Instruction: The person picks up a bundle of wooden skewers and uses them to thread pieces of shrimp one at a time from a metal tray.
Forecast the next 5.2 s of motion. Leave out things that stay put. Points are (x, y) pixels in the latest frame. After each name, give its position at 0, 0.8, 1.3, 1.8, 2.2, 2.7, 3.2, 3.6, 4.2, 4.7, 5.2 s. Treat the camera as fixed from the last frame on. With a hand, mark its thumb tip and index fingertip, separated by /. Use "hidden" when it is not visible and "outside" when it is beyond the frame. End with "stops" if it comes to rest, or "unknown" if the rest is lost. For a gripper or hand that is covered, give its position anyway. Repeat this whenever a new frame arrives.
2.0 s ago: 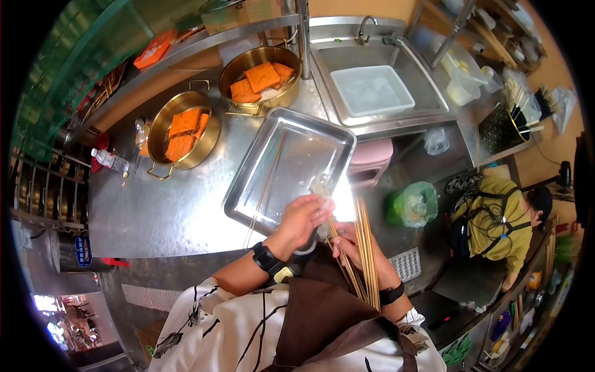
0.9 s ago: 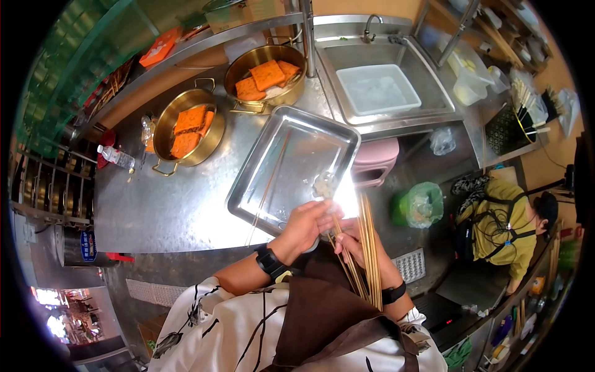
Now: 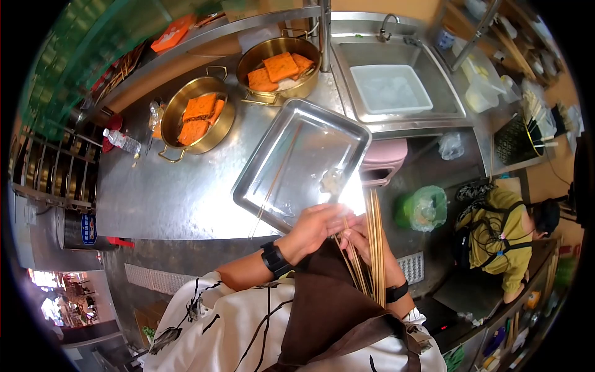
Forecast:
bundle of wooden skewers: (376, 249) (374, 251) (377, 251) (391, 245) (394, 244) (386, 245) (377, 248) (378, 252) (381, 253) stops
pale peeled shrimp: hidden hidden hidden hidden (331, 181) (341, 189) (334, 192) (338, 197) (344, 208) (347, 213) (348, 215)
left hand: (339, 204)/(345, 206) (340, 200)/(337, 184) (351, 204)/(349, 192) (325, 182)/(326, 180) (330, 186)/(330, 176) (337, 188)/(342, 182) (329, 189)/(327, 182) (333, 194)/(331, 186) (340, 199)/(341, 197) (338, 197)/(342, 199) (340, 203)/(348, 204)
right hand: (347, 230)/(347, 224) (342, 233)/(334, 226) (346, 228)/(337, 226) (362, 226)/(352, 221) (368, 228)/(365, 209) (357, 227)/(354, 208) (348, 231)/(342, 210) (350, 235)/(344, 213) (353, 235)/(349, 214) (352, 234)/(351, 216) (354, 232)/(356, 222)

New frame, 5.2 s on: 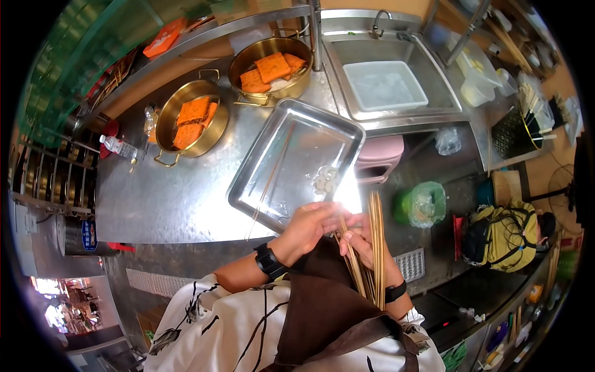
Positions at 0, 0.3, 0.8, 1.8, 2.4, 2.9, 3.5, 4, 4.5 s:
pale peeled shrimp: hidden hidden hidden hidden hidden (323, 183) (326, 194) (335, 203) (339, 207)
left hand: (333, 203)/(341, 204) (336, 206)/(340, 208) (336, 196)/(333, 187) (339, 206)/(342, 199) (330, 186)/(332, 178) (324, 197)/(325, 188) (322, 189)/(321, 187) (330, 197)/(333, 194) (334, 203)/(340, 197)
right hand: (347, 232)/(350, 222) (347, 232)/(349, 223) (346, 226)/(341, 220) (350, 234)/(347, 228) (361, 236)/(362, 222) (355, 234)/(352, 220) (348, 236)/(347, 221) stops

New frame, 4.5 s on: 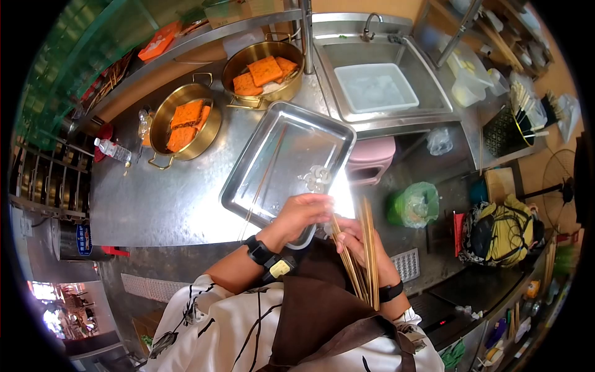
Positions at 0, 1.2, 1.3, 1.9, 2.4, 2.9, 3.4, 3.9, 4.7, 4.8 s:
bundle of wooden skewers: (369, 253) (371, 245) (370, 244) (364, 246) (366, 245) (371, 240) (376, 238) (375, 239) (366, 249) (366, 250)
pale peeled shrimp: (330, 206) (339, 215) (338, 214) (343, 207) hidden hidden hidden hidden hidden hidden
pale peeled shrimp: hidden hidden hidden hidden hidden hidden (308, 173) (312, 175) (330, 198) (330, 199)
left hand: (325, 202)/(331, 197) (333, 205)/(340, 209) (332, 203)/(338, 207) (349, 203)/(347, 189) (346, 202)/(343, 189) (316, 194)/(317, 186) (308, 181)/(304, 171) (310, 178)/(309, 173) (325, 192)/(328, 190) (326, 194)/(330, 192)
right hand: (340, 233)/(335, 219) (342, 225)/(350, 221) (340, 226)/(346, 222) (337, 225)/(332, 221) (340, 219)/(332, 220) (341, 224)/(336, 219) (347, 222)/(343, 219) (348, 222)/(343, 219) (338, 230)/(334, 225) (338, 230)/(333, 225)

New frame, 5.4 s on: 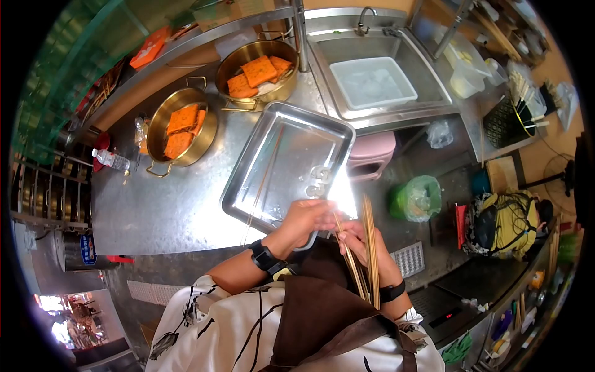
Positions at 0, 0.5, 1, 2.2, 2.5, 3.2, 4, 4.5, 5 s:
pale peeled shrimp: hidden hidden hidden hidden hidden hidden (311, 188) (322, 191) (326, 200)
left hand: (331, 199)/(335, 204) (332, 201)/(335, 207) (330, 204)/(336, 210) (336, 196)/(333, 186) (347, 206)/(347, 196) (333, 208)/(334, 199) (312, 191)/(308, 186) (315, 188)/(317, 185) (321, 194)/(323, 193)

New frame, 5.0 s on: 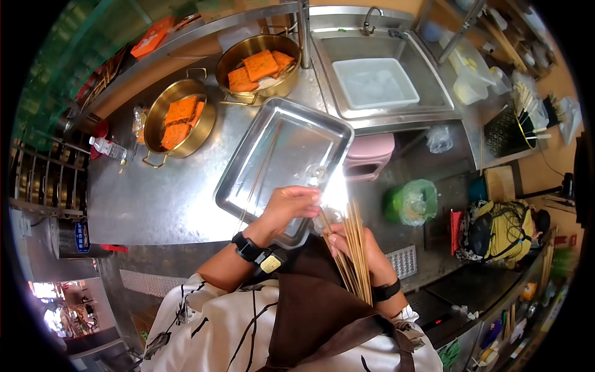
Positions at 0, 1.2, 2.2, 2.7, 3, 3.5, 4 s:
pale peeled shrimp: (320, 200) (325, 212) (326, 224) (327, 222) (325, 220) (322, 215) (325, 212)
left hand: (315, 194)/(318, 192) (317, 201)/(323, 203) (319, 215)/(322, 220) (321, 212)/(324, 216) (318, 210)/(319, 215) (316, 208)/(319, 213) (320, 203)/(319, 194)
right hand: (332, 234)/(326, 231) (335, 237)/(330, 234) (330, 245)/(327, 244) (331, 245)/(328, 241) (328, 242)/(327, 236) (322, 234)/(328, 229) (326, 230)/(323, 227)

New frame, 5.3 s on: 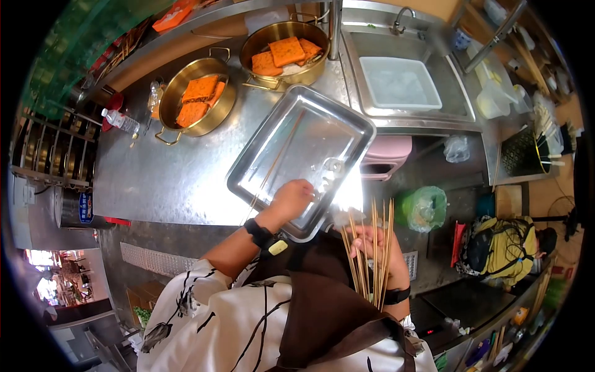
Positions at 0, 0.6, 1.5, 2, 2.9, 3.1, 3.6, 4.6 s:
bundle of wooden skewers: (372, 254) (375, 255) (369, 263) (369, 267) (370, 264) (371, 262) (370, 260) (373, 254)
pale peeled shrimp: (315, 193) (317, 189) (342, 206) (347, 218) (352, 221) (352, 221) (349, 218) hidden
left hand: (314, 193)/(311, 186) (318, 194)/(313, 185) (339, 199)/(340, 193) (341, 208)/(346, 206) (344, 209)/(353, 210) (347, 212)/(356, 214) (345, 214)/(346, 218) (365, 209)/(366, 193)
right hand: (355, 238)/(349, 229) (357, 241)/(350, 232) (352, 245)/(343, 237) (352, 249)/(344, 242) (354, 244)/(346, 239) (356, 242)/(347, 237) (354, 242)/(359, 230) (362, 227)/(354, 226)

